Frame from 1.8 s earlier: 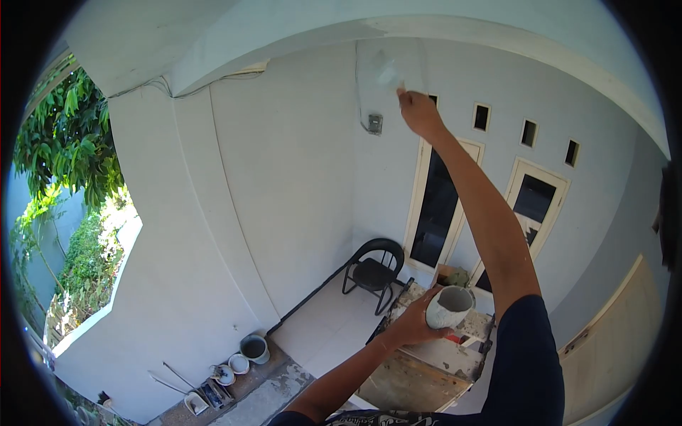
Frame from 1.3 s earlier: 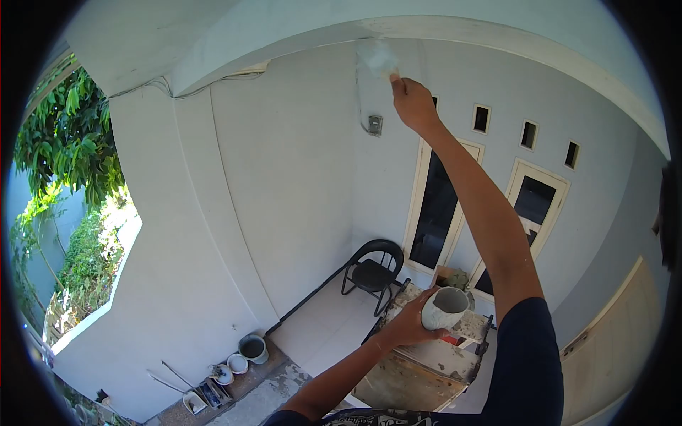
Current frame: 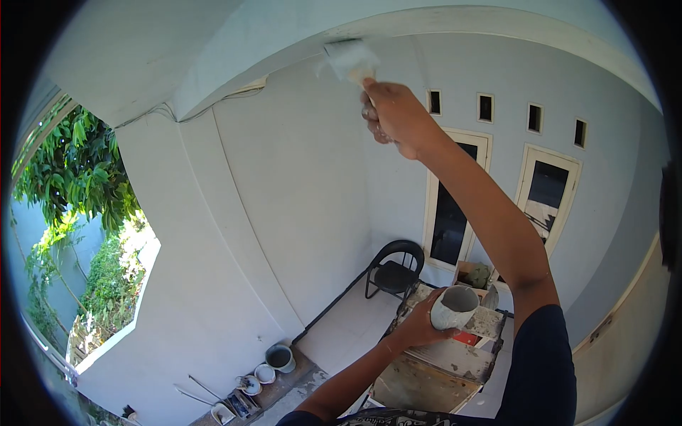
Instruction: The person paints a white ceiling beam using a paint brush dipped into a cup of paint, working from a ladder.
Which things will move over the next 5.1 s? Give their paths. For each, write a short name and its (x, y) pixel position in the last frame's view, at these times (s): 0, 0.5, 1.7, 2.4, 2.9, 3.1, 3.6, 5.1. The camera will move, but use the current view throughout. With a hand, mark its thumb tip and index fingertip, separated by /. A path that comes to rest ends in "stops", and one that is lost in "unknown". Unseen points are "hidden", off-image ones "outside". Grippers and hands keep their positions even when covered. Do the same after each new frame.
paint brush with orange-tipped handle: (360, 70) (406, 185) (536, 333) (480, 340) (483, 339) (480, 338) (474, 334) (479, 340)
white plastic paint cup: (454, 307) (453, 306) (454, 323) (455, 330) (454, 330) (454, 328) (454, 326) (451, 319)
left hand: (457, 333)/(453, 290) (457, 332)/(451, 290) (454, 353)/(456, 303) (449, 352)/(457, 307) (452, 356)/(457, 307) (454, 356)/(459, 305) (451, 358)/(460, 307) (453, 351)/(457, 301)
right hand: (363, 77)/(366, 103) (437, 216)/(432, 215) (567, 345)/(567, 333) (485, 364)/(492, 348) (486, 366)/(490, 349) (484, 367)/(487, 351) (474, 368)/(475, 352) (488, 375)/(491, 367)

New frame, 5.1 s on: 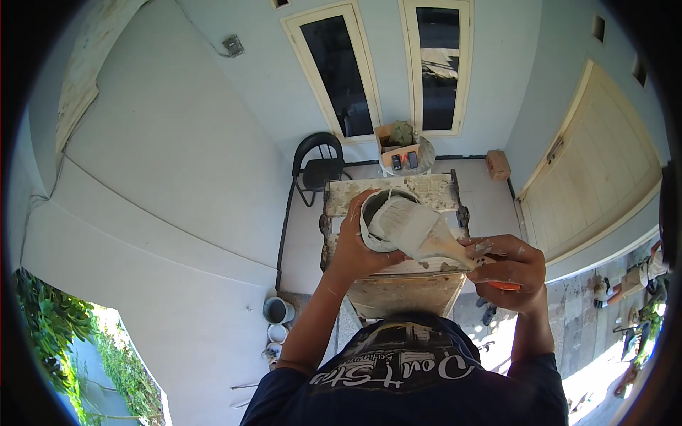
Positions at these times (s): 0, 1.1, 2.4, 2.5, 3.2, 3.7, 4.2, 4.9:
paint brush with orange-tipped handle: (437, 241) (338, 108) (129, 3) (102, 8) outside outside hidden hidden
left hand: (410, 256)/(381, 192) (407, 250)/(373, 192) (403, 244)/(371, 185) (404, 244)/(371, 186) (406, 246)/(373, 186) (406, 245)/(373, 189) (408, 254)/(375, 191) (403, 255)/(369, 191)
right hand: (472, 281)/(471, 276) (394, 134)/(380, 99) (145, 14)/(150, 2) (119, 16)/(124, 1) (133, 13)/(139, 2) (141, 11)/outside unknown

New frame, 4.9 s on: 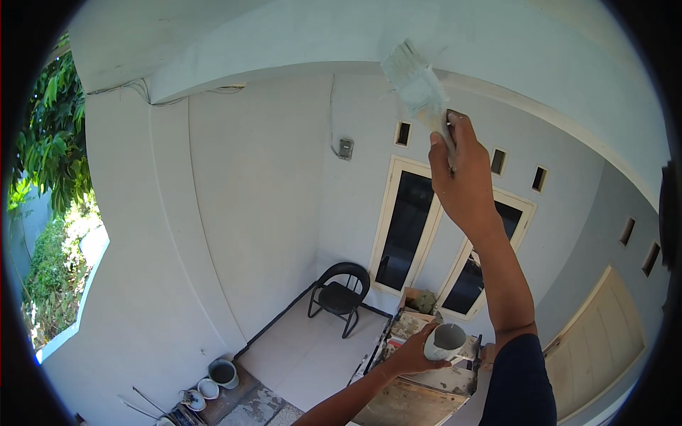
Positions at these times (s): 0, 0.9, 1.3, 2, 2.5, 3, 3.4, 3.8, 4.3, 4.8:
paint brush with orange-tipped handle: (426, 99) (446, 107) (445, 101) (392, 110) (429, 127) (437, 102) (436, 113) (446, 112) (464, 110) (466, 107)
right hand: (435, 138)/(444, 119) (461, 157)/(464, 128) (463, 131)/(451, 115) (418, 132)/(409, 125) (441, 152)/(450, 134) (441, 124)/(449, 112) (442, 136)/(449, 123) (453, 137)/(458, 126) (465, 132)/(470, 122) (464, 129)/(470, 123)

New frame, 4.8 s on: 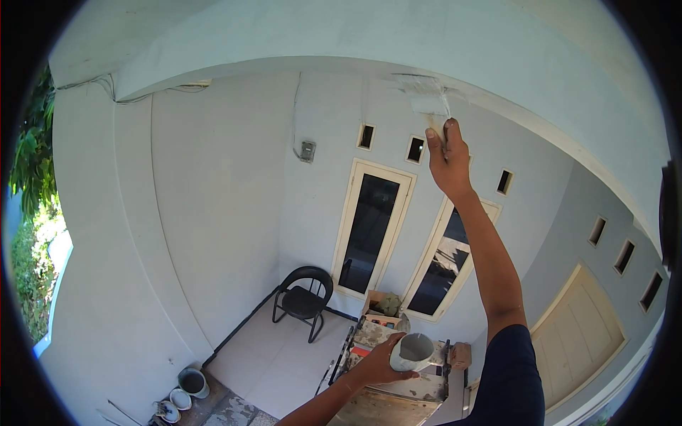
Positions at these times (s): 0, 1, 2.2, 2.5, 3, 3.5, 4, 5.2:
paint brush with orange-tipped handle: (432, 109) (411, 108) (439, 149) (447, 135) (434, 137) (422, 145) (409, 132) (403, 126)
right hand: (428, 132)/(436, 125) (410, 139)/(418, 130) (435, 163)/(431, 170) (439, 162)/(435, 165) (428, 168)/(423, 168) (420, 168)/(413, 167) (402, 148)/(394, 150) (405, 151)/(399, 145)

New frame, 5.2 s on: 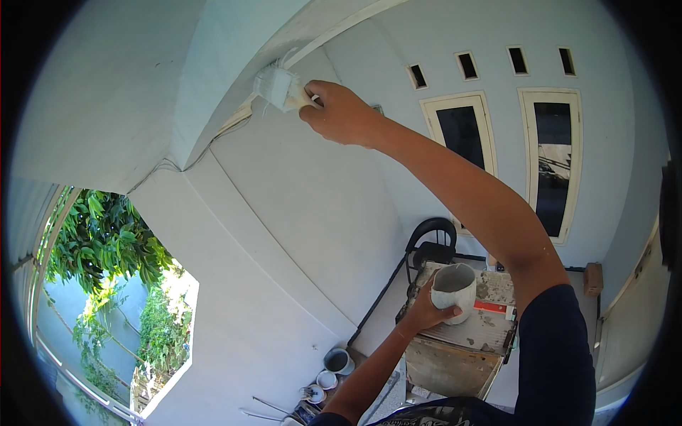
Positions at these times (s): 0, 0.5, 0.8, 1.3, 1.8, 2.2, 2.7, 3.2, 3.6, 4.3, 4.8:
paint brush with orange-tipped handle: (290, 94) (279, 93) (276, 77) (260, 80) (259, 96) (258, 107) (340, 140) (535, 291) (515, 316) (466, 288) (451, 283)
left hand: (463, 311)/(456, 272) (462, 310)/(456, 272) (463, 310)/(457, 272) (462, 313)/(455, 270) (462, 314)/(455, 271) (460, 313)/(452, 271) (457, 315)/(451, 271) (458, 323)/(452, 271) (461, 325)/(452, 272) stops
right hand: (304, 110)/(306, 106) (294, 118)/(299, 116) (278, 103)/(285, 108) (269, 110)/(273, 113) (266, 131)/(278, 134) (265, 107)/(282, 128) (358, 155)/(364, 166) (543, 316)/(539, 307) (522, 342)/(531, 318) (490, 312)/(479, 288) (474, 296)/(474, 283)

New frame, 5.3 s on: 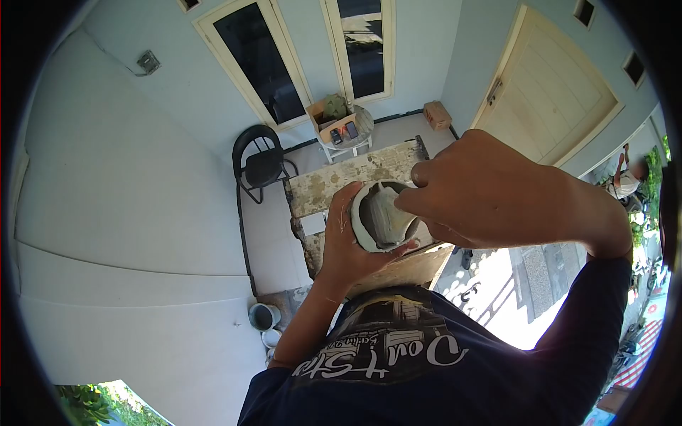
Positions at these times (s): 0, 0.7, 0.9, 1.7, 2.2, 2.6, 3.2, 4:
paint brush with orange-tipped handle: (394, 211) (409, 208) (406, 203) (470, 153) hidden hidden hidden hidden
white plastic paint cup: (382, 216) (382, 218) (378, 216) (367, 206) (362, 213) (359, 214) stops
left hand: (413, 249)/(363, 184) (413, 247)/(364, 185) (408, 245)/(357, 184) (401, 237)/(344, 183) (396, 243)/(339, 190) (392, 247)/(334, 192) (389, 245)/(329, 194) (387, 251)/(326, 198)
right hand: (440, 216)/(428, 200) (451, 214)/(439, 202) (448, 210)/(429, 196) (503, 184)/(499, 171) unknown

